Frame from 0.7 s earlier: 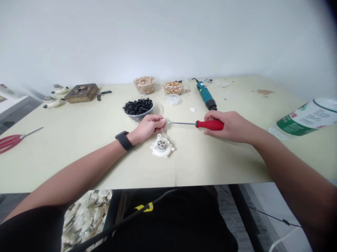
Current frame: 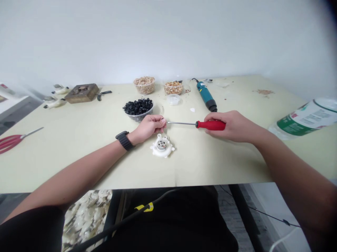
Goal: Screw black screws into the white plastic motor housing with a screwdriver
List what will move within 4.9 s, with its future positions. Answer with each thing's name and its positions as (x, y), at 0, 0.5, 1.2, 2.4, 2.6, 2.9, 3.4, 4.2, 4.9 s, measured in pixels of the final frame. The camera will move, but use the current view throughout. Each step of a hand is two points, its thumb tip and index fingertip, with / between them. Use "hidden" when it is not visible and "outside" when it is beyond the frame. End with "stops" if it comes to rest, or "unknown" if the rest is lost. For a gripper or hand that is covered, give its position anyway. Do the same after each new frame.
left hand: (168, 124)/(163, 129) (170, 123)/(164, 129) (169, 123)/(163, 128) (166, 113)/(162, 121) (168, 115)/(165, 121) (170, 117)/(168, 123) (171, 119)/(168, 125) stops

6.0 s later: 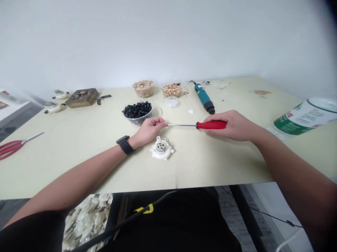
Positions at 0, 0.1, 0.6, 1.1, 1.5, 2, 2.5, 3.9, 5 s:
red-handled screwdriver: (204, 125) (204, 126) (206, 120) (207, 119) (207, 118) (207, 118) (206, 121) (205, 123) (206, 125)
small black screw: hidden hidden (154, 123) (158, 123) (161, 123) (161, 120) (163, 118) (166, 120) (167, 121)
left hand: (169, 122)/(166, 128) (169, 120)/(166, 127) (157, 116)/(162, 120) (165, 124)/(167, 120) (168, 128)/(167, 124) (164, 121)/(166, 120) (167, 120)/(162, 121) (170, 123)/(165, 123) (170, 123)/(167, 123)
right hand: (206, 132)/(203, 129) (206, 132)/(203, 129) (208, 127)/(206, 122) (208, 126)/(207, 121) (209, 125)/(208, 119) (209, 125)/(208, 119) (207, 128)/(208, 123) (207, 129)/(208, 124) (208, 133)/(209, 126)

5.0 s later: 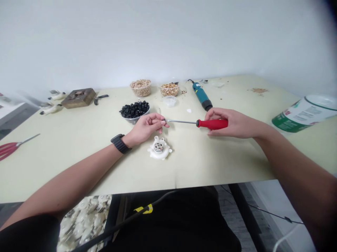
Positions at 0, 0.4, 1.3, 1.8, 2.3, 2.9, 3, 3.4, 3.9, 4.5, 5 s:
right hand: (206, 132)/(207, 125) (205, 124)/(205, 126) (207, 131)/(208, 124) (206, 126)/(207, 125) (206, 126)/(209, 123) (207, 125)/(209, 123) (207, 127)/(209, 122) (207, 123)/(209, 125) (207, 121)/(208, 123) (207, 124)/(208, 122) (207, 121)/(209, 121)

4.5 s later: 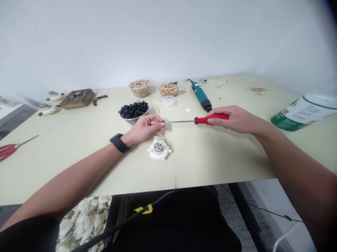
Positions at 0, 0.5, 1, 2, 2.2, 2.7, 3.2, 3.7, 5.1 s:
right hand: (206, 124)/(207, 121) (206, 121)/(208, 120) (207, 120)/(207, 120) (207, 119)/(210, 120) (207, 127)/(209, 119) (207, 127)/(209, 116) (206, 124)/(208, 116) (208, 122)/(211, 117) (207, 113)/(210, 117)

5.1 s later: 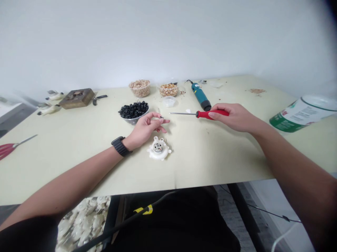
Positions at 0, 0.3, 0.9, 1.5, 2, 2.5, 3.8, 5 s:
red-handled screwdriver: (203, 115) (201, 118) (200, 119) (199, 123) (198, 126) (222, 128) stops
small black screw: (161, 117) (160, 117) (159, 119) (160, 120) (160, 120) (160, 120) (160, 120) (167, 122)
left hand: (166, 119)/(160, 120) (167, 120)/(160, 120) (166, 121)/(159, 120) (166, 122)/(159, 120) (167, 123)/(158, 121) (167, 122)/(158, 121) (167, 122)/(159, 121) (171, 127)/(167, 122)
right hand: (207, 114)/(210, 117) (204, 118)/(208, 120) (201, 120)/(207, 122) (200, 125)/(206, 124) (200, 128)/(207, 126) (230, 103)/(229, 98) (222, 117)/(222, 119) (170, 126)/(167, 121)

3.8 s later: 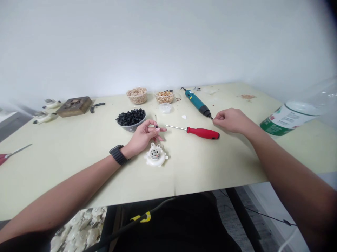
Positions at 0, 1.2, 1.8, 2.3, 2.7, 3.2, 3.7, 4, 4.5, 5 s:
small black screw: (156, 127) (163, 128) (169, 129) (176, 121) stops
left hand: (163, 128)/(156, 127) (168, 133)/(164, 128) (167, 134)/(160, 128) (157, 129)/(160, 137) (156, 125)/(158, 138) stops
right hand: (216, 122)/(217, 124) (166, 133)/(164, 127) (168, 129)/(170, 129) (175, 119)/(179, 120) (176, 118)/(180, 119) (176, 121)/(179, 121) stops

